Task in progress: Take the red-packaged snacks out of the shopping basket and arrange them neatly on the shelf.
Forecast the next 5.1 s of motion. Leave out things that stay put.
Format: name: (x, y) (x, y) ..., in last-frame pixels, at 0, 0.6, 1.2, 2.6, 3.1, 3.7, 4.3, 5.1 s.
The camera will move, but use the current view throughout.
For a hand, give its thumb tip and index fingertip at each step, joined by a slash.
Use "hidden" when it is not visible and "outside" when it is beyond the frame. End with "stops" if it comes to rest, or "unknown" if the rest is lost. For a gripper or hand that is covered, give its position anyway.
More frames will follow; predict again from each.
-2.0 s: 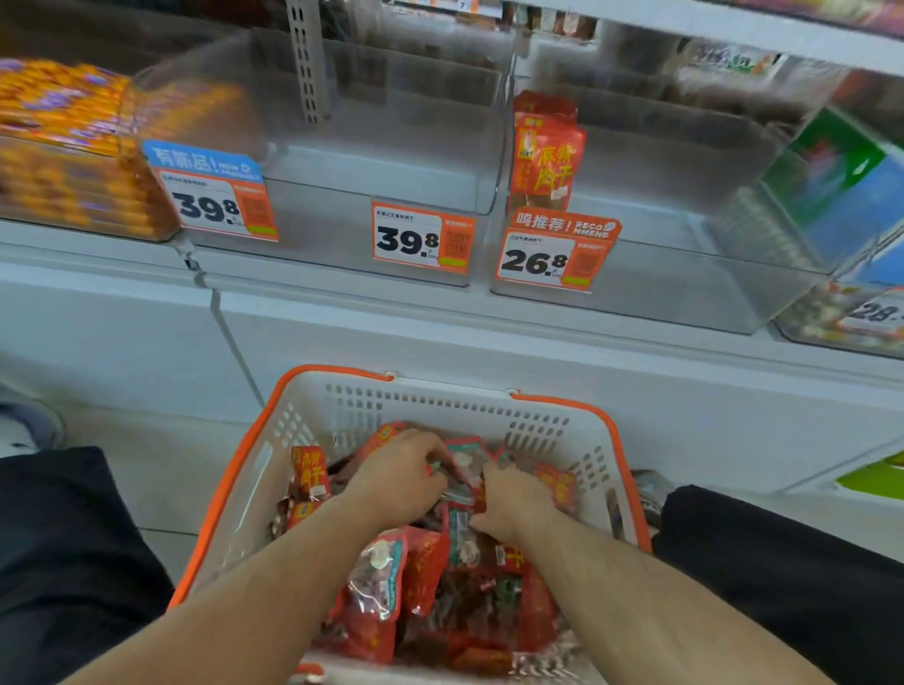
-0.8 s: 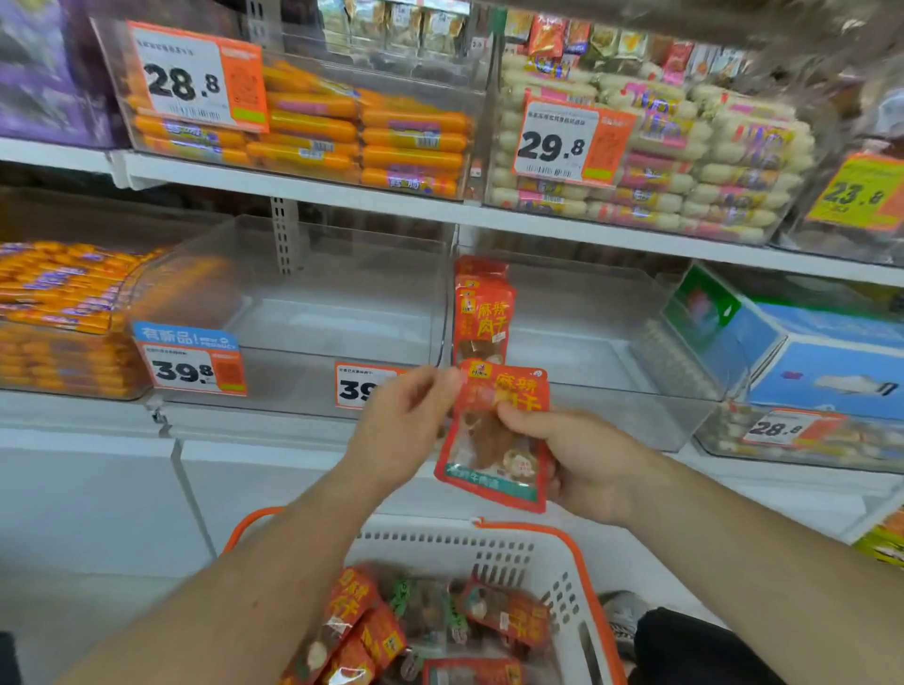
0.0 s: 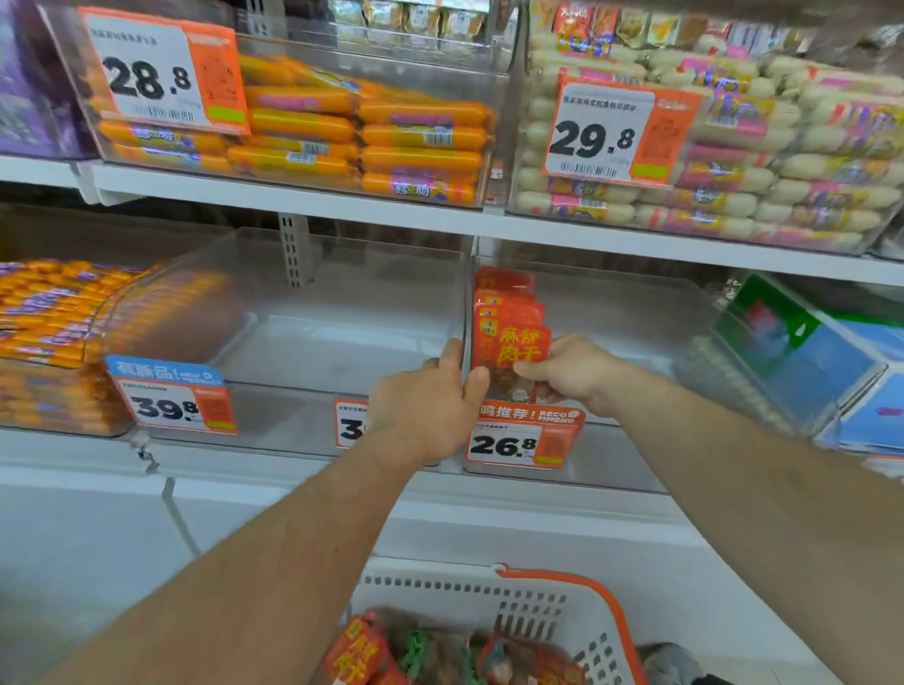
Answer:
red snack packet: (520, 360) (509, 348) (506, 336) stops
red snack packet: outside outside outside outside (483, 651) (513, 533) (553, 356) (513, 362)
left hand: (486, 361)/(463, 342) (486, 361)/(461, 331) (481, 403)/(465, 346) outside (481, 650)/(469, 639) (496, 508)/(512, 518) (471, 372)/(452, 356) (473, 373)/(455, 356)
right hand: (511, 366)/(520, 375) (504, 371)/(524, 376) (532, 396)/(537, 403) outside (474, 565)/(490, 527) (498, 500)/(493, 501) (546, 363)/(551, 351) (501, 379)/(540, 383)

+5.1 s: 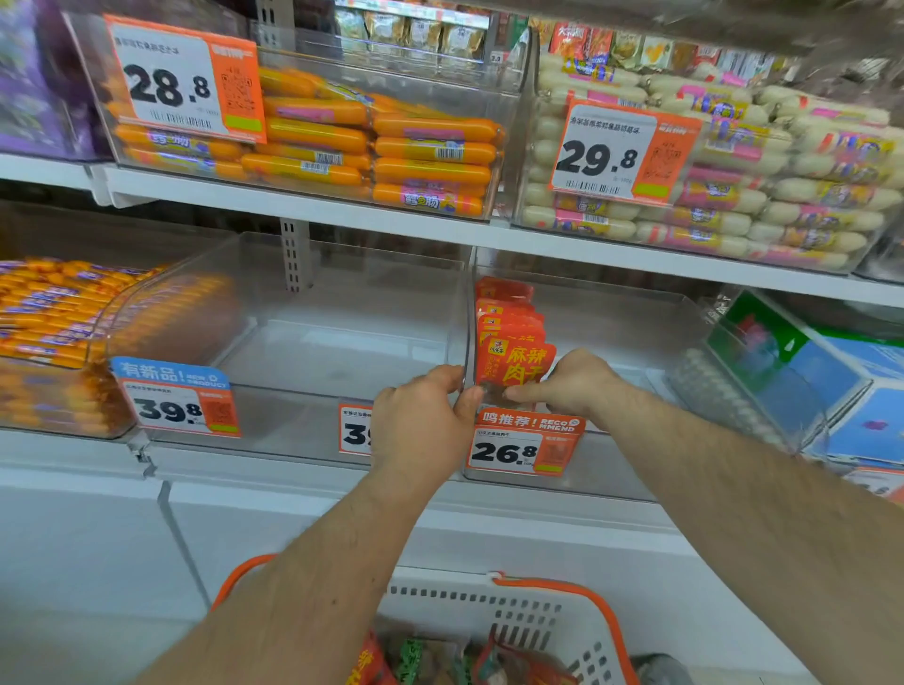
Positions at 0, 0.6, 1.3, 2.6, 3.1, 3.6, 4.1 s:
red snack packet: hidden hidden hidden (473, 595) (479, 607) (563, 596) (541, 483)
left hand: (476, 381)/(457, 363) (474, 376)/(458, 365) (429, 652)/(442, 617) (431, 622)/(453, 588) (395, 520)/(416, 483) (543, 599)/(545, 541) (527, 498)/(536, 479)
right hand: (501, 387)/(538, 392) (498, 381)/(533, 388) outside (529, 566)/(496, 602) (494, 618)/(472, 576) (542, 576)/(524, 543) (547, 467)/(542, 466)

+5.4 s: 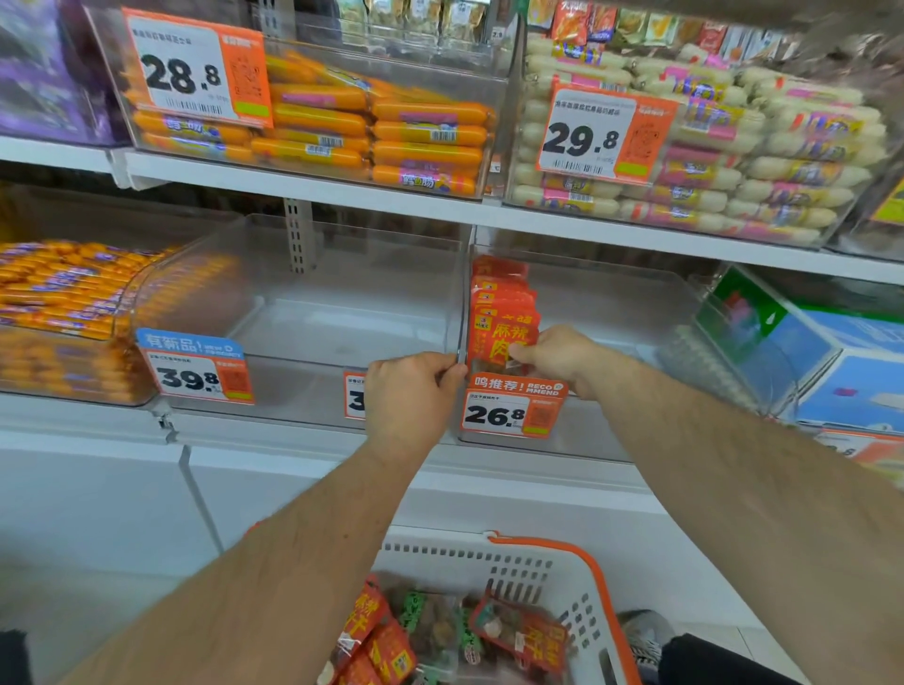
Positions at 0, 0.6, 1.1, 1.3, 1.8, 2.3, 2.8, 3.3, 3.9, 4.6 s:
red snack packet: (520, 631) (520, 631) (493, 620) (494, 629) (487, 614) (476, 511) (535, 391) (517, 341) (506, 348) (498, 355)
left hand: (464, 359)/(461, 366) (454, 377)/(443, 344) (435, 602)/(449, 578) (434, 616)/(445, 593) (443, 597)/(434, 568) (475, 558)/(464, 518) (486, 440)/(481, 406) (465, 411)/(448, 336) (463, 414)/(447, 340) (408, 646)/(421, 625)
right hand: (506, 348)/(512, 359) (559, 311)/(577, 306) (489, 654)/(503, 611) outside/(514, 618) (527, 589)/(490, 593) (510, 504)/(509, 440) (551, 374)/(556, 387) (528, 326)/(537, 344) (502, 362)/(517, 368) (432, 621)/(447, 635)

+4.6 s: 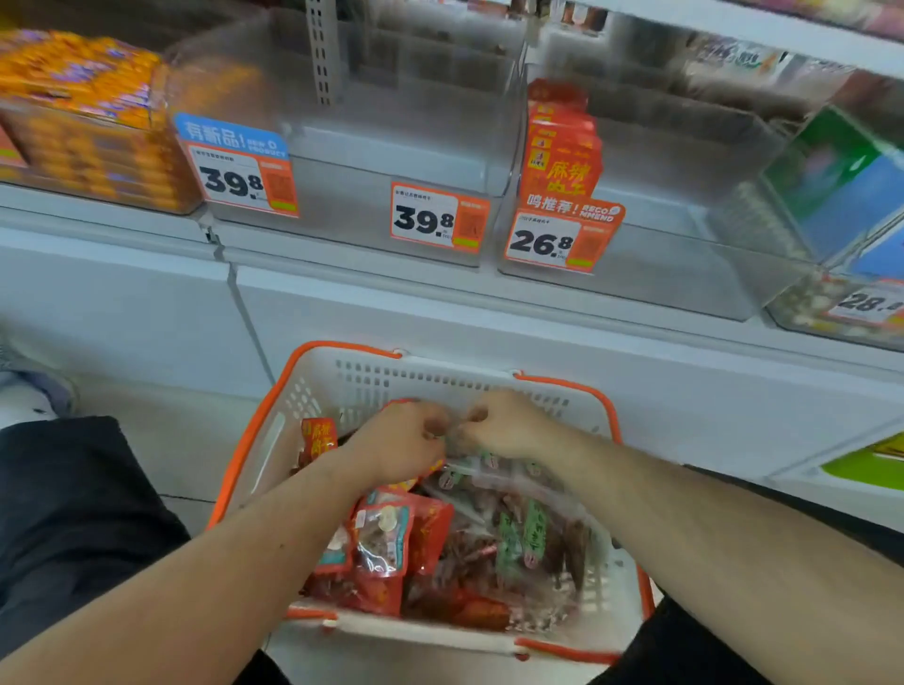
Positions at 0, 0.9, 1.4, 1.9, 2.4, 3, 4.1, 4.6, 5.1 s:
red snack packet: (428, 530) (474, 451) (489, 372) (480, 364) (528, 306) (588, 139) (557, 192) (559, 160) (559, 160)
left hand: (443, 439)/(454, 427) (403, 432)/(400, 414) (422, 363)/(468, 400) (457, 390)/(460, 367) (496, 339)/(490, 316) (498, 242)/(496, 173) (509, 234)/(500, 155) (422, 390)/(431, 365) (387, 455)/(398, 435)
right hand: (462, 427)/(474, 439) (511, 429)/(498, 417) (529, 353)/(513, 353) (555, 349)/(519, 319) (548, 289)/(539, 286) (614, 120)/(608, 127) (579, 185)/(597, 205) (457, 364)/(457, 376) (401, 522)/(417, 529)

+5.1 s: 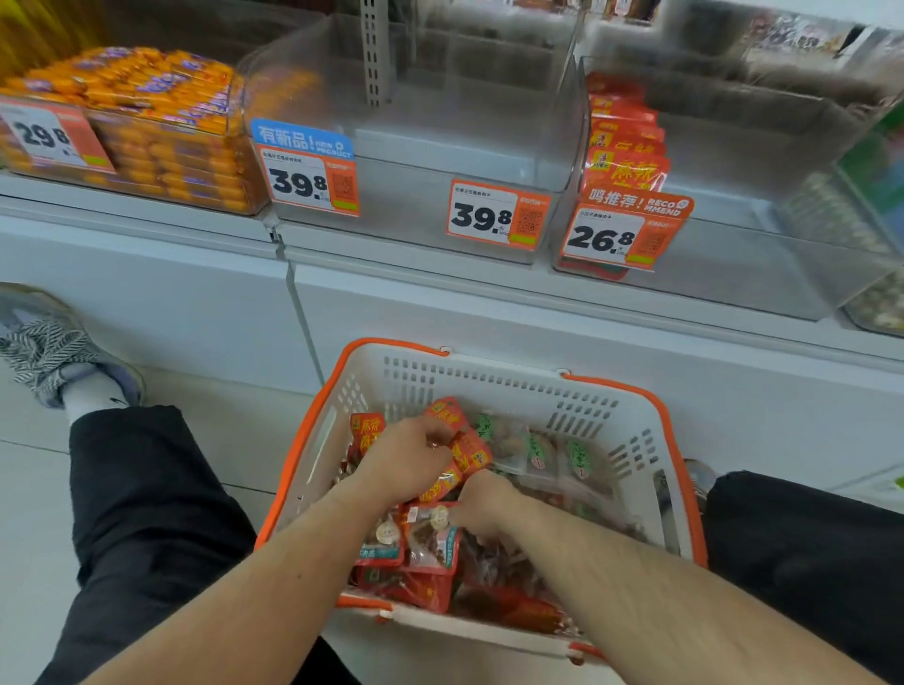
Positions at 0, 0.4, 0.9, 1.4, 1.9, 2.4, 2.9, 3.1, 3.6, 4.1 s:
red snack packet: (429, 548) (501, 450) (518, 369) (586, 299) (688, 121) (623, 173) (623, 178) (626, 171) stops
red snack packet: hidden (433, 553) (433, 553) (433, 553) (433, 553) (433, 553) (433, 553) (433, 553) (433, 553) (479, 523)
left hand: (442, 447)/(451, 429) (452, 418)/(415, 391) (491, 361)/(486, 350) (583, 267)/(590, 236) (561, 259)/(563, 158) (550, 264)/(562, 160) (555, 253)/(567, 156) (503, 315)/(509, 246) (429, 453)/(447, 435) (440, 447)/(444, 424)
right hand: (452, 514)/(470, 522) (546, 422)/(535, 432) (588, 325)/(601, 367) (604, 264)/(598, 269) (750, 76)/(733, 84) (657, 153)/(644, 181) (655, 164)/(655, 179) (659, 184)/(662, 160) (451, 494)/(467, 514) (506, 473)/(505, 486)

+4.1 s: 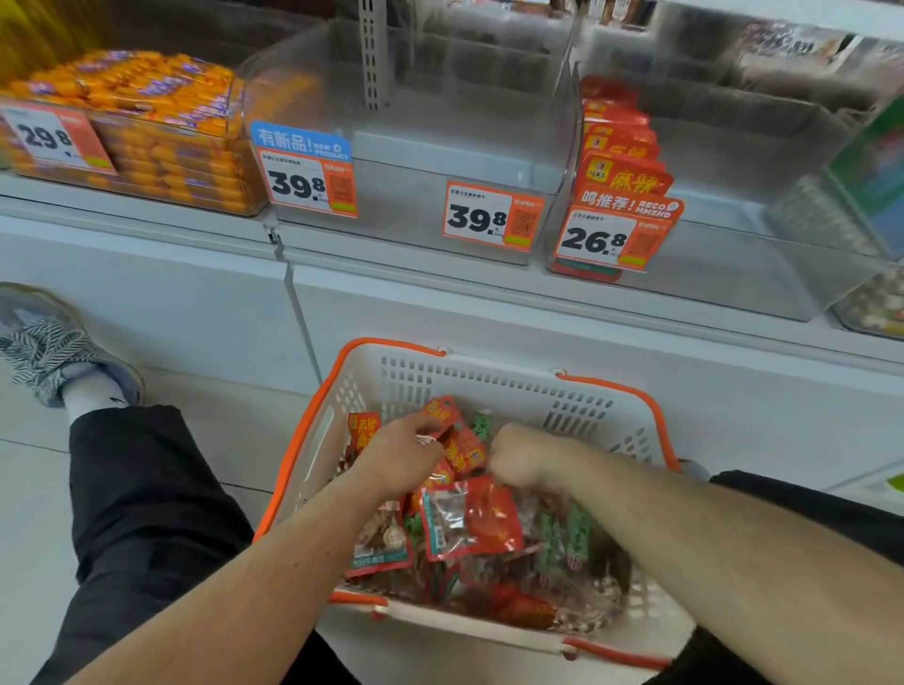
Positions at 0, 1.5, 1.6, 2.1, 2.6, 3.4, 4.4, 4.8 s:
red snack packet: (473, 518) (592, 291) (648, 202) (671, 129) (623, 174) (616, 185) stops
left hand: (436, 445)/(440, 422) (549, 343)/(542, 320) (569, 296)/(561, 265) (577, 183)/(582, 131) (612, 176)/(600, 105) (594, 81)/(591, 117) (579, 105)/(578, 113) (577, 104)/(582, 112)
right hand: (501, 470)/(500, 484) (611, 279)/(612, 288) (666, 203)/(668, 201) (684, 118)/(675, 128) (632, 186)/(641, 203) (682, 106)/(631, 200) (647, 78)/(599, 131) (667, 94)/(616, 154)

